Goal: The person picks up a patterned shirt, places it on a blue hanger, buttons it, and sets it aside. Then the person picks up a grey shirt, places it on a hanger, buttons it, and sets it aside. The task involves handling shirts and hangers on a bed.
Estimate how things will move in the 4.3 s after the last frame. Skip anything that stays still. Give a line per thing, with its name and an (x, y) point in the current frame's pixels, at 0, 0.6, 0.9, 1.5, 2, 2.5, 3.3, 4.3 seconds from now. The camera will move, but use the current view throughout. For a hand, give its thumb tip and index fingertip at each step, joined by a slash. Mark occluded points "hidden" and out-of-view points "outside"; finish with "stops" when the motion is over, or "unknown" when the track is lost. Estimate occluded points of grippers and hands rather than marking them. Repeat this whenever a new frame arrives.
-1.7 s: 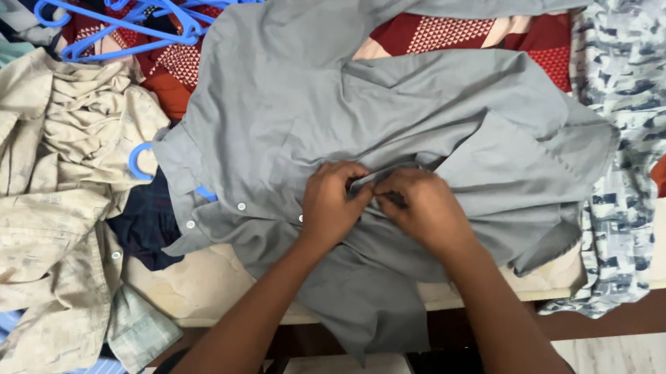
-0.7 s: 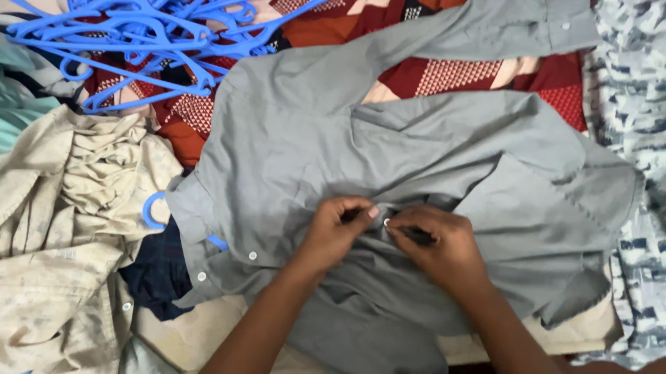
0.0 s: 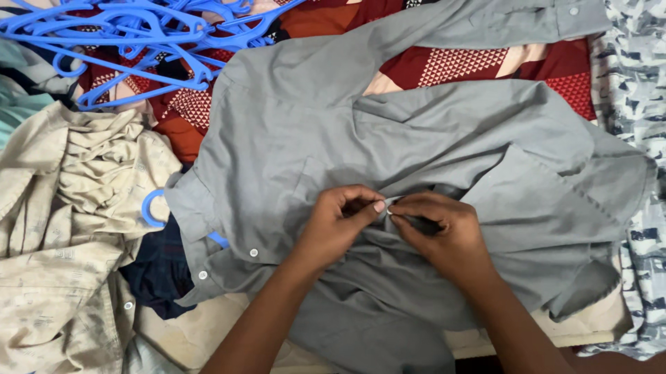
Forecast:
left hand: (384, 206)/(387, 204) (383, 209)/(388, 207) (367, 200)/(384, 201) (386, 227)/(386, 217) (392, 226)/(390, 213) (364, 231)/(351, 225) (363, 243)/(361, 229) (389, 219)/(399, 196)
right hand: (399, 221)/(396, 207) (399, 223)/(397, 212) (400, 224)/(397, 213) (396, 225)/(389, 203) (403, 215)/(401, 213) (421, 214)/(415, 204) (437, 226)/(432, 210) (423, 235)/(422, 223)

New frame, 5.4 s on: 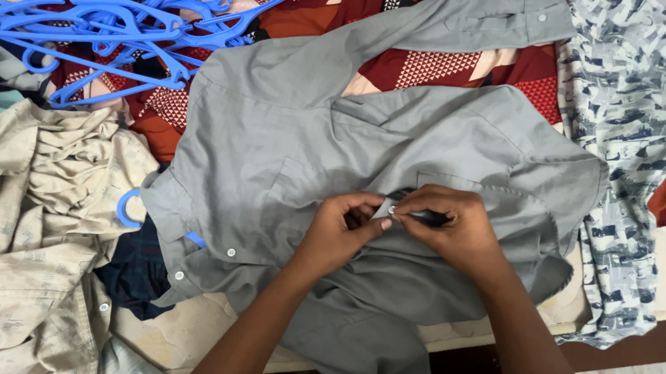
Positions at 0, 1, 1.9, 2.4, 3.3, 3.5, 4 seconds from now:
grey long-sleeved shirt: (357, 177) (359, 181) (358, 179) (357, 183) (357, 183) (356, 181) (371, 187)
left hand: (390, 224)/(390, 207) (388, 224)/(389, 219) (384, 232)/(385, 212) (380, 237)/(377, 222) (382, 238)/(379, 231) (383, 237)/(375, 230) (261, 189)/(252, 172)
right hand: (402, 219)/(399, 210) (401, 224)/(397, 213) (403, 225)/(404, 221) (401, 233)/(399, 216) (472, 172)/(473, 166) (479, 168)/(484, 163) (445, 204)/(476, 202)

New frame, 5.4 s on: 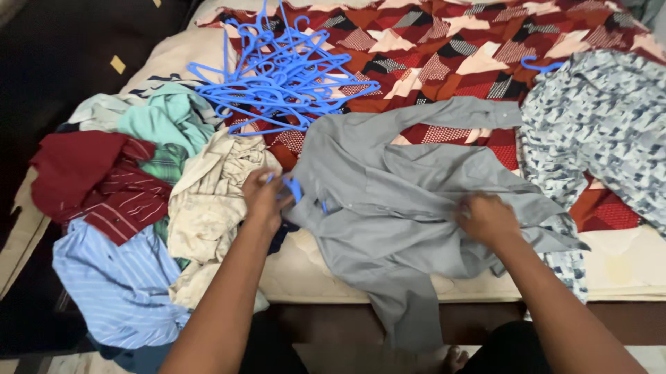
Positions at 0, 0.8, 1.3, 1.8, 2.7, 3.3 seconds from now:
grey long-sleeved shirt: (411, 197) (463, 129) (465, 192) (464, 212) (465, 214) (450, 198)
blue plastic hanger: (295, 189) outside outside outside outside outside
left hand: (281, 176)/(272, 169) outside outside outside (502, 4)/outside (463, 12)/(432, 2)
right hand: (457, 213)/(461, 205) outside outside (605, 16)/outside outside outside

